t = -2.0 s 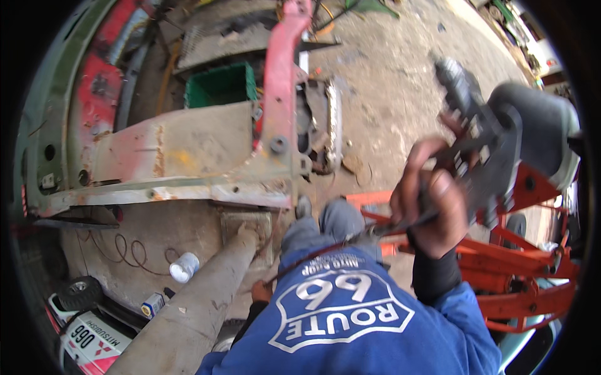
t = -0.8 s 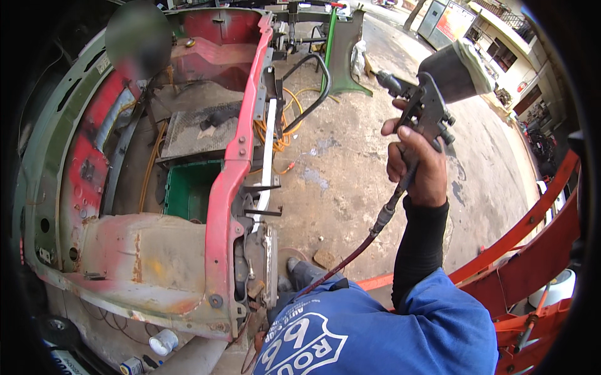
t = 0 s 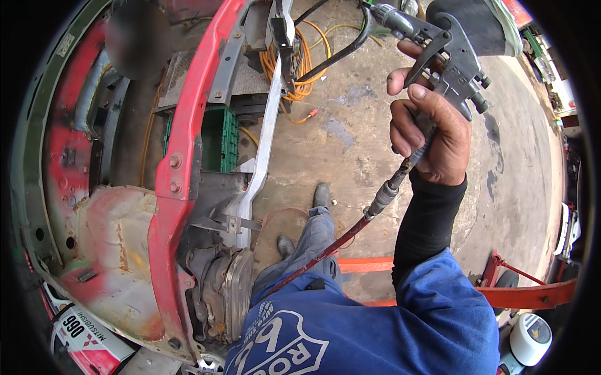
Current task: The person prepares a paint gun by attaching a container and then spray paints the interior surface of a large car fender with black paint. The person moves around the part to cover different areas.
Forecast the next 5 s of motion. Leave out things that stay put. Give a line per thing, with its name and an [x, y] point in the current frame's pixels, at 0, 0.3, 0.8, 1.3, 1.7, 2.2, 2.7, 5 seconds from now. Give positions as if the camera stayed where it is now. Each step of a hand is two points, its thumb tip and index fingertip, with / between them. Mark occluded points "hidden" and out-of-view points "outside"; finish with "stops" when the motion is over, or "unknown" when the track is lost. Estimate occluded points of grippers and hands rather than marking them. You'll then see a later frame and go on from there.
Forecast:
metal spray gun with paint cup: [457, 49] [451, 27] outside hidden hidden hidden hidden hidden
red air hose: [310, 265] [303, 259] [322, 217] [335, 194] [342, 172] [368, 127] [384, 97] [444, 83]
left hand: [269, 314]/[261, 311] [272, 315]/[265, 313] [284, 303]/[276, 302] [294, 274]/[286, 272] [296, 236]/[287, 234] [321, 181]/[310, 183] [403, 178]/[393, 184] [478, 125]/[479, 131]
right hand: [421, 89]/[405, 46] [423, 59]/[400, 29] outside unknown

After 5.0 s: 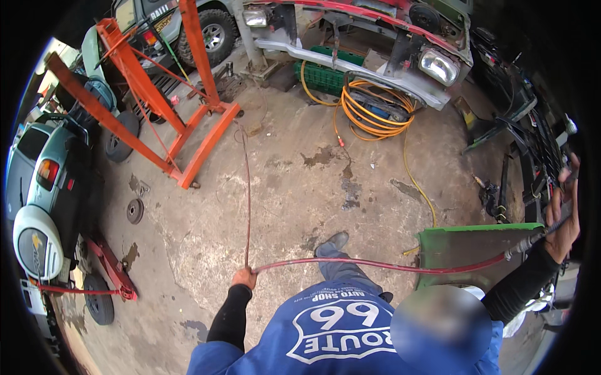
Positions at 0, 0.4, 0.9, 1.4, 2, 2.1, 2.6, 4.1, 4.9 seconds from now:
metal spray gun with paint cup: [569, 155] [519, 244] [493, 328] [513, 305] [531, 244] [533, 230] [542, 175] [516, 288] [509, 302]
red air hose: [329, 261] [351, 318] [320, 333] [329, 324] [384, 314] [391, 306] [399, 259] [383, 260] [487, 268]
left hand: [258, 278]/[250, 280] outside outside [280, 341]/[275, 340] [345, 291]/[345, 286] [357, 289]/[358, 289] [358, 234]/[356, 232] [376, 200]/[378, 201] [390, 259]/[387, 262]
right hand: [575, 182]/[571, 155] [489, 282]/[477, 225] [462, 364]/[461, 323] [492, 335]/[493, 305] [511, 265]/[512, 240] [517, 245]/[516, 224] [534, 181]/[529, 170] [517, 286]/[505, 284] [510, 297]/[500, 298]

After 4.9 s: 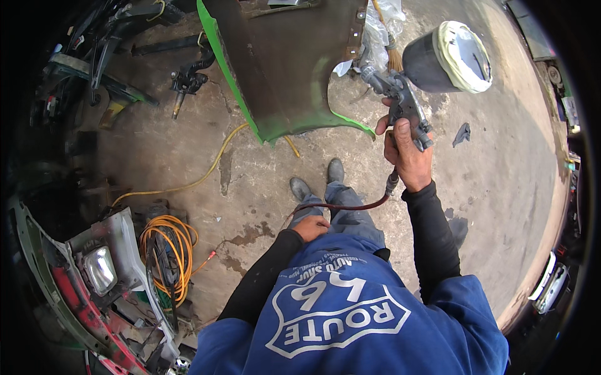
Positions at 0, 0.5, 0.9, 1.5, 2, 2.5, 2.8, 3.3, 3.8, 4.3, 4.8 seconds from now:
metal spray gun with paint cup: [404, 91] [425, 95] [386, 108] [308, 43] [303, 24] [299, 32] [307, 13] [308, 51] [318, 30] [310, 74] [318, 22]
red air hose: [338, 207] [358, 194] [342, 183] [336, 114] [338, 88] [343, 96] [349, 82] [349, 110] [359, 84] [347, 122] [354, 82]
left hand: [324, 232]/[326, 226] [347, 249]/[348, 251] [338, 247]/[340, 248] [298, 219]/[279, 212] [292, 203]/[275, 195] [283, 220]/[267, 215] [281, 220]/[264, 216] [279, 228]/[263, 225] [278, 225]/[262, 221] [276, 228]/[261, 225] [268, 231]/[253, 228]
right hand: [402, 118]/[385, 102] [427, 121]/[405, 103] [387, 134]/[373, 120] [332, 67]/[299, 57] [319, 51]/[297, 37] [314, 47]/[291, 49] [330, 30]/[298, 39] [326, 61]/[308, 73] [347, 48]/[310, 53] [319, 85]/[309, 89] [336, 35]/[303, 43]

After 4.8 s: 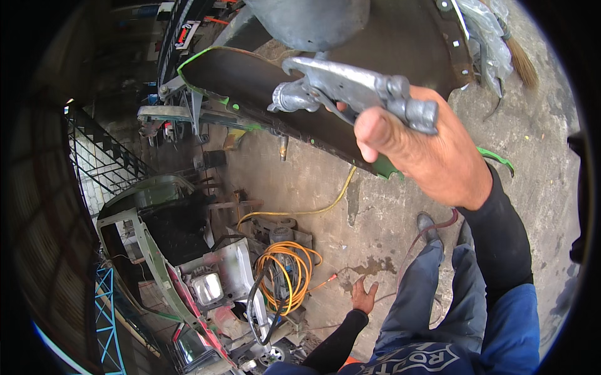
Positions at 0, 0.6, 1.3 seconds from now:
metal spray gun with paint cup: [333, 80] [310, 101] [243, 152]
red air hose: [427, 229] [400, 257] [264, 271]
left hand: [376, 284]/[363, 276] [377, 286]/[364, 278] [353, 275]/[344, 267]
right hand: [352, 138]/[344, 117] [316, 186]/[329, 121] [232, 219]/[268, 168]

